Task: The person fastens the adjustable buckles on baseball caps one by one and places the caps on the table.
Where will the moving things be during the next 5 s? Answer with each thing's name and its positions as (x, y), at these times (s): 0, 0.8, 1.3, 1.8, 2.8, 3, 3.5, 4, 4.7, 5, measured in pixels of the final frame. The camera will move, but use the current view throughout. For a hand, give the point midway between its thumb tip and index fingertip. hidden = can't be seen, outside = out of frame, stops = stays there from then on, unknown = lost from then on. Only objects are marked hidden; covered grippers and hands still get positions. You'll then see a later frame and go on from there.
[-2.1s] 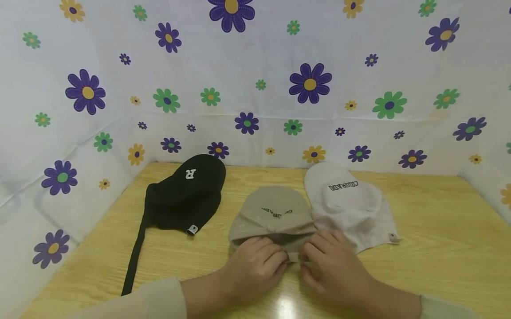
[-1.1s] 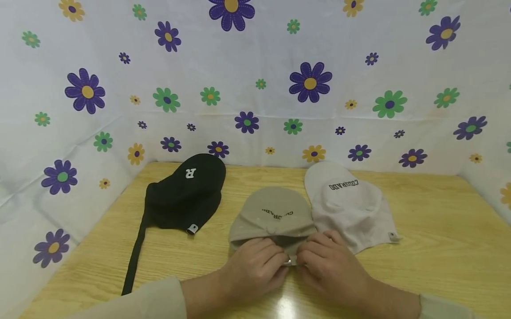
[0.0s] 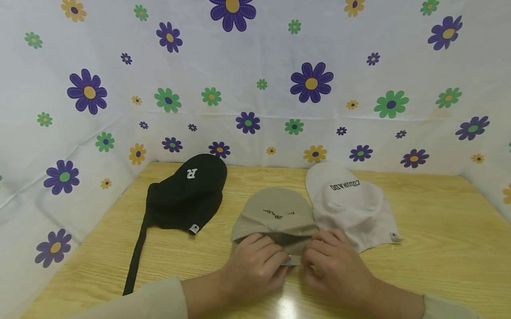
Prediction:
left hand: (275, 252) (275, 252) (276, 253) (276, 256) (279, 253) (281, 256) (284, 260) (284, 261) (282, 255) (279, 253)
right hand: (298, 256) (301, 255) (302, 255) (303, 255) (284, 251) (283, 250) (284, 256) (287, 256) (291, 248) (292, 249)

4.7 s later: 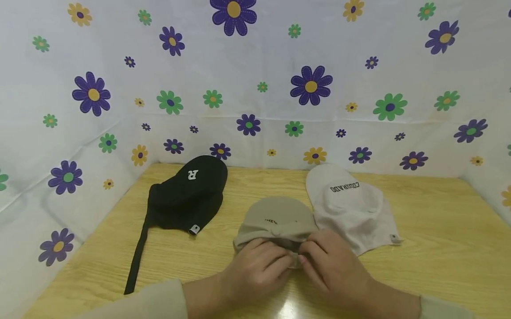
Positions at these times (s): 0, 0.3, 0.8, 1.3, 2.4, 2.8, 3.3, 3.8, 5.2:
khaki COLORADO baseball cap: (275, 229) (275, 227) (276, 228) (277, 227) (276, 227) (277, 224) (271, 217) (262, 205) (259, 189)
left hand: (281, 255) (278, 253) (278, 254) (281, 253) (282, 241) (282, 241) (274, 234) (265, 219) (274, 204)
right hand: (291, 248) (291, 249) (293, 254) (294, 254) (293, 255) (305, 254) (339, 247) (373, 233) (360, 238)

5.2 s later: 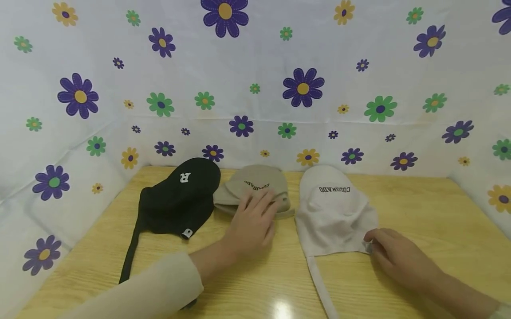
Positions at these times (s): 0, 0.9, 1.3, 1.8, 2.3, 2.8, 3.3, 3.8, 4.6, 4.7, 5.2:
white COLORADO baseball cap: (336, 211) (328, 215) (328, 216) (328, 215) (327, 215) stops
left hand: (268, 207) (277, 273) (281, 280) (282, 265) (282, 261) (281, 253) (283, 248) (278, 254) (278, 245) (277, 245) (285, 252)
right hand: (353, 239) (332, 251) (327, 251) (325, 252) (320, 251) (307, 255) (301, 249) (302, 251) (304, 249) (305, 249) (301, 251)

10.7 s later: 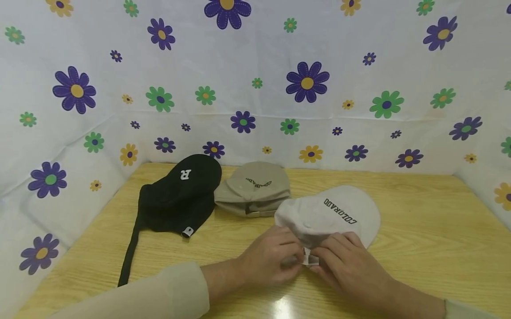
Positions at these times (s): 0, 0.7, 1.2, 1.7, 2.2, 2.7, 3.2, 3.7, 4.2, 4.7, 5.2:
left hand: (290, 255) (291, 262) (292, 261) (291, 260) (285, 260) (288, 256) (289, 259) (289, 259) (290, 262) (290, 266) (294, 263)

